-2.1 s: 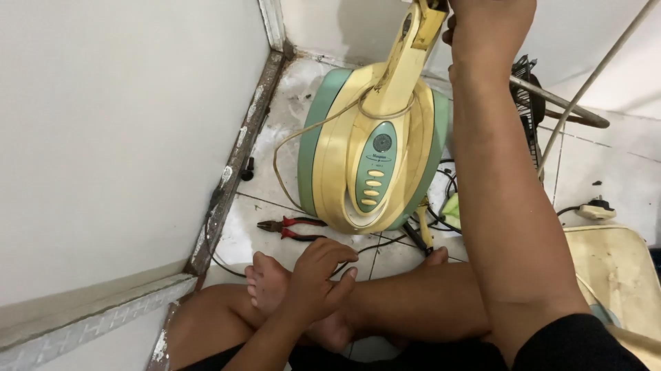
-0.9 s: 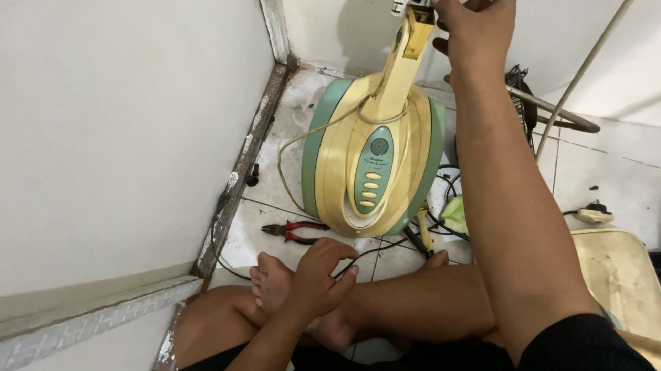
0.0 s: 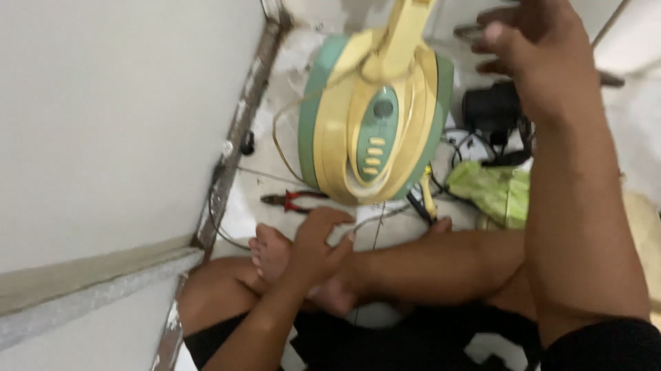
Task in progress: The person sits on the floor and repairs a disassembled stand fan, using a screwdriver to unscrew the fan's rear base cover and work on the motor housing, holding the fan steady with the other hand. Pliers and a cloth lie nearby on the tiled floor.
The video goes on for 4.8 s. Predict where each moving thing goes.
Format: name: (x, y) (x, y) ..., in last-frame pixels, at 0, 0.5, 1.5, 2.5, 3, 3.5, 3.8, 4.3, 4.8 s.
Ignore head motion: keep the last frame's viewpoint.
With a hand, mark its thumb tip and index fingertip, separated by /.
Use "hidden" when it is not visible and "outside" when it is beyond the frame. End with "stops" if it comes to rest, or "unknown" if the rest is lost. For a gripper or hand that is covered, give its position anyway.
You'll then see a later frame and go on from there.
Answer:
yellow and green fan body: (384, 88) (384, 88) (414, 87) (409, 83) stops
dark-handled screwdriver: (418, 207) (423, 219) (519, 198) outside outside outside outside outside outside
left hand: (351, 238)/(351, 221) (241, 198)/(243, 192) (423, 167)/(430, 132) (416, 165)/(424, 130) stops
right hand: (493, 36)/outside (438, 225)/(443, 217) (555, 212)/(537, 199) (530, 34)/(550, 6) (516, 26)/(534, 4) (489, 18)/outside outside (490, 19)/outside (494, 4)/outside

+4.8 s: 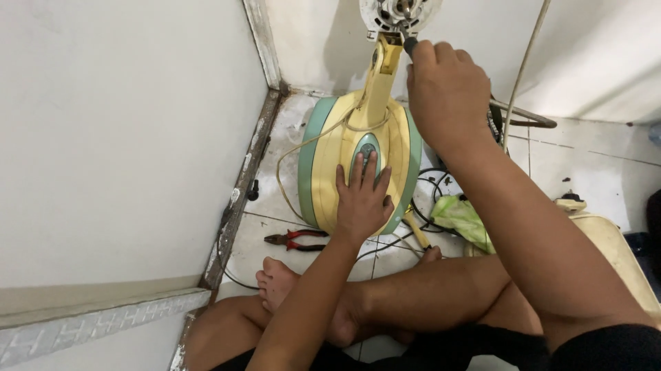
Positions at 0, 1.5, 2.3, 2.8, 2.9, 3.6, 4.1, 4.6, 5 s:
dark-handled screwdriver: (410, 45) (411, 47) (413, 66) (410, 62) (407, 55) (409, 49) (402, 52) stops
right hand: (417, 67)/(426, 60) (415, 55)/(433, 69) (421, 86)/(423, 48) (413, 76)/(411, 45) (412, 75)/(412, 38) (421, 58)/(432, 40) (401, 68)/(415, 53) (397, 58)/(427, 44) (398, 57)/(418, 39)

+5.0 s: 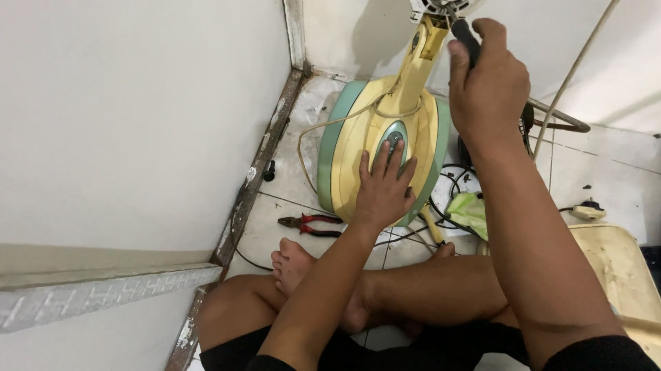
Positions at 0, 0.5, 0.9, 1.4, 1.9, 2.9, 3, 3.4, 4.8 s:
dark-handled screwdriver: (463, 33) (463, 28) (465, 41) (469, 48) (460, 39) (464, 42) (465, 41) (462, 55) (427, 160)
right hand: (456, 42)/(481, 24) (476, 59)/(475, 40) (461, 64)/(464, 40) (472, 64)/(481, 48) (457, 59)/(465, 43) (466, 58)/(463, 43) (471, 58)/(462, 45) (469, 74)/(458, 50) (426, 176)/(426, 163)

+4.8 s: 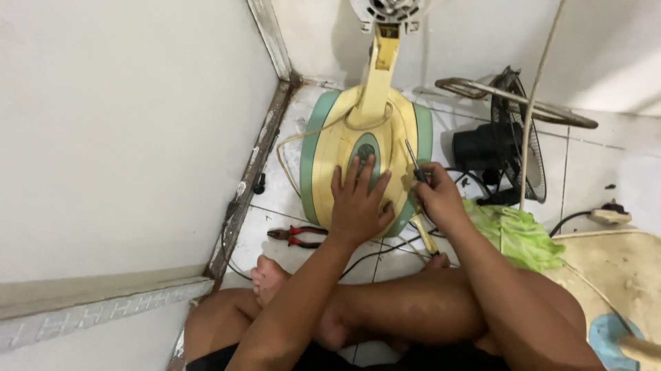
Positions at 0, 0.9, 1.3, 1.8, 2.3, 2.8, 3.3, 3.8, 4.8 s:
yellow and green fan body: (369, 126) (381, 116) (379, 115) (376, 116) (378, 119) (382, 118) (381, 122) (374, 121) (372, 126)
dark-handled screwdriver: (417, 170) (403, 178) (402, 179) (404, 182) (401, 183) (400, 182) (396, 183) stops
left hand: (386, 200)/(390, 172) outside outside outside outside outside outside (337, 175)/(314, 153) (350, 192)/(328, 163)
right hand: (416, 187)/(417, 172) (395, 197)/(403, 180) (393, 196)/(401, 179) (396, 193)/(402, 181) (396, 195)/(400, 183) (395, 195)/(400, 182) (391, 196)/(396, 181) (385, 194)/(391, 180) (383, 196)/(390, 182)

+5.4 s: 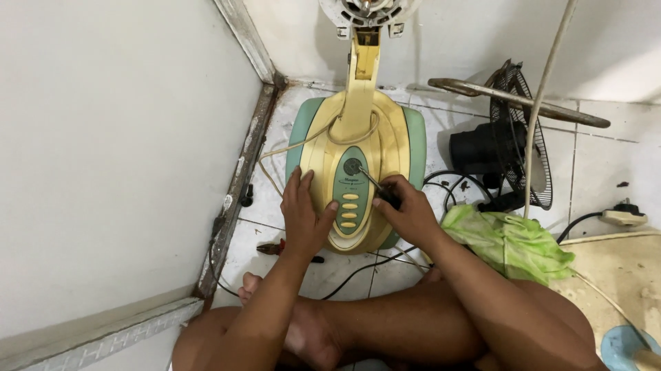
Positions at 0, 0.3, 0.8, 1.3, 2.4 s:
yellow and green fan body: (356, 128) (351, 135) (350, 141) (353, 136) (348, 140)
right hand: (372, 201)/(380, 187) (372, 202)/(379, 186) (370, 203)/(378, 188) (373, 208)/(379, 190) (386, 200)/(378, 187)

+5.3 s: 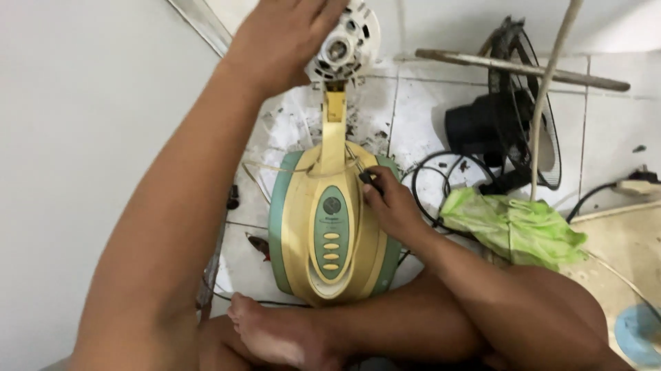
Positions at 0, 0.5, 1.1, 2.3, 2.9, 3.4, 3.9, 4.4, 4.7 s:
yellow and green fan body: (333, 173) (333, 170) (332, 167) (318, 142) (263, 136) (268, 145) (287, 143) (288, 139) (291, 134)
dark-handled screwdriver: (366, 177) (373, 174) (395, 173) hidden (373, 215) (405, 161) (405, 157) (407, 159) (406, 162)
right hand: (367, 190)/(367, 173) (378, 183)/(376, 173) (392, 184)/(389, 173) (406, 171)/(401, 158) (353, 218)/(348, 196) (380, 171)/(394, 130) (385, 164)/(389, 130) (387, 167)/(389, 134) (388, 170)/(390, 133)

